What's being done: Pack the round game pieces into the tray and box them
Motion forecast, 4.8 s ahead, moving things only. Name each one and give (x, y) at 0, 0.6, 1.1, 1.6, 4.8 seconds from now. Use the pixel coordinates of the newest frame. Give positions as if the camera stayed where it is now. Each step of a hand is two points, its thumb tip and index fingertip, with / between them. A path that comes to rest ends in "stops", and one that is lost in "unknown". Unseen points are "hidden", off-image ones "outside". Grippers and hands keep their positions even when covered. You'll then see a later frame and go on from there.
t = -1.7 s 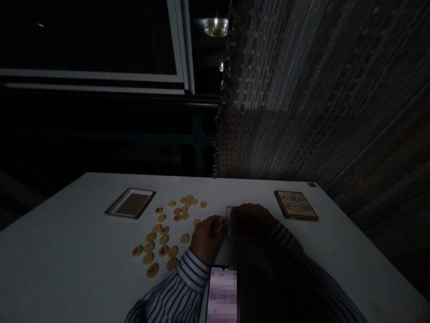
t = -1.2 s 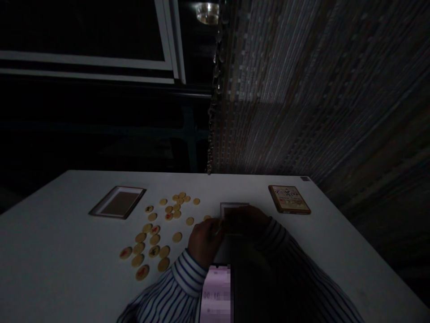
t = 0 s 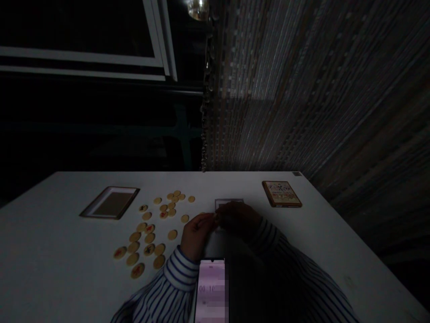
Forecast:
round wooden game piece: (217, 218) (221, 218) (244, 216) hidden hidden
left hand: (215, 218)/(216, 216) (216, 221)/(216, 216) (217, 234)/(220, 225) (216, 233)/(219, 228) (217, 233)/(218, 229)
right hand: (219, 222)/(216, 215) (223, 220)/(221, 216) (242, 221)/(237, 218) (237, 226)/(238, 223) unknown

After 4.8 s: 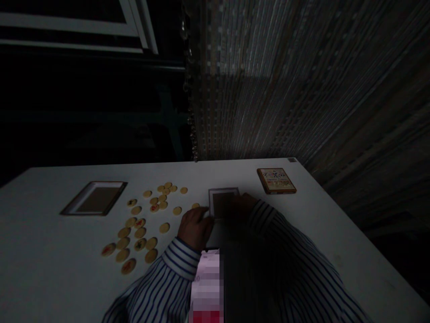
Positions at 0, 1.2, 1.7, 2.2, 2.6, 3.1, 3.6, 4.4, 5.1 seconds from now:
left hand: (211, 223)/(212, 219) (211, 223)/(213, 219) (211, 223)/(212, 219) (211, 223)/(213, 219) (211, 223)/(213, 219) (211, 223)/(213, 220) (212, 222)/(213, 220) (211, 222)/(213, 219) (202, 214)/(203, 206)

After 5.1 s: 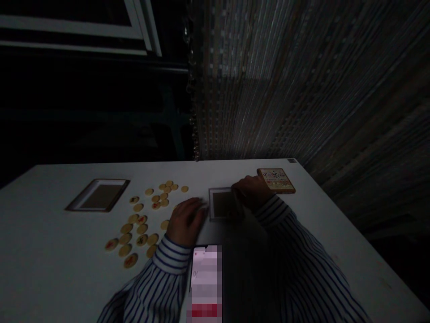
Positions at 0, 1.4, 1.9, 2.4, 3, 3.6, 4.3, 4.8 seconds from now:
round wooden game piece with dark character: (165, 224) (166, 225) (167, 225) (160, 213) stops
left hand: (203, 211)/(204, 204) (168, 227)/(171, 216) (168, 228)/(172, 221) (158, 218)/(164, 212) (155, 214)/(161, 209) (154, 214)/(160, 210) (156, 216)/(160, 208) (159, 218)/(160, 207)
right hand: (237, 192)/(234, 191) (181, 212)/(183, 212) (175, 215)/(175, 212) (174, 213)/(173, 210) (165, 218)/(162, 212) stops

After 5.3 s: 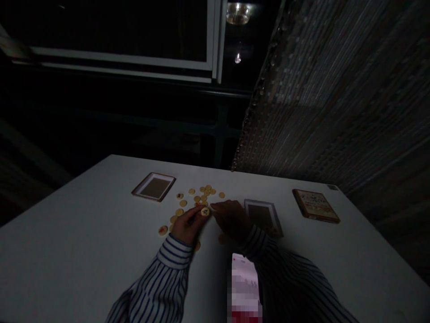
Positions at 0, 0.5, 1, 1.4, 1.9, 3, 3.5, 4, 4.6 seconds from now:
round wooden game piece with dark character: (205, 212) (212, 214) (230, 211) (245, 211) (250, 215) stops
left hand: (207, 215)/(206, 207) (214, 218)/(213, 210) (231, 215)/(230, 206) (246, 215)/(244, 205) (251, 219)/(250, 210) (253, 222)/(251, 215) stops
right hand: (214, 214)/(210, 209) (242, 208)/(236, 201) (261, 206)/(253, 200) (264, 211)/(257, 205) (263, 214)/(257, 210) (254, 218)/(251, 217) stops

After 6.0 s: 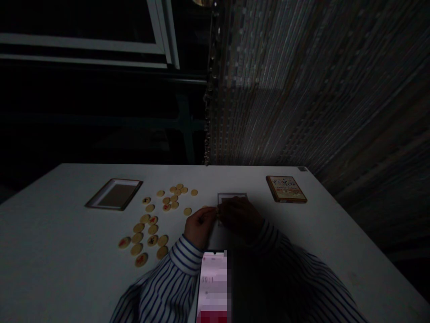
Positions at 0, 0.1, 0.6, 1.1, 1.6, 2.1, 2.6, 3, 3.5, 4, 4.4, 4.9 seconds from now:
left hand: (216, 213)/(218, 210) (216, 213)/(218, 211) (221, 224)/(222, 215) (222, 226)/(223, 220) (220, 225)/(222, 223) stops
right hand: (221, 216)/(219, 211) (222, 215)/(220, 211) (229, 209)/(230, 208) (231, 213)/(232, 212) (231, 217)/(231, 217) (231, 218)/(232, 219) (231, 218)/(232, 219) (231, 218)/(230, 219) (232, 220)/(233, 221) (232, 220)/(232, 221) (232, 219)/(231, 218) (230, 221)/(228, 222)

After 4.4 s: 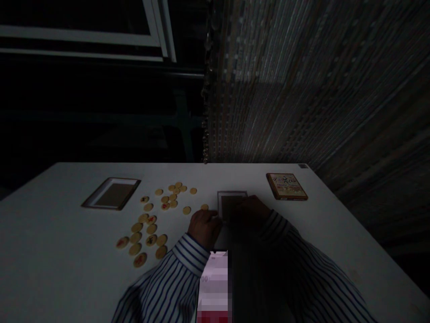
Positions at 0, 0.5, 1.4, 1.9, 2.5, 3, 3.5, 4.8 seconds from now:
left hand: (220, 224)/(221, 222) (220, 224)/(222, 222) (219, 224)/(221, 222) (220, 224)/(221, 222) (215, 219)/(218, 215) (205, 213)/(207, 210) (159, 204)/(160, 201) (179, 222)/(181, 210)

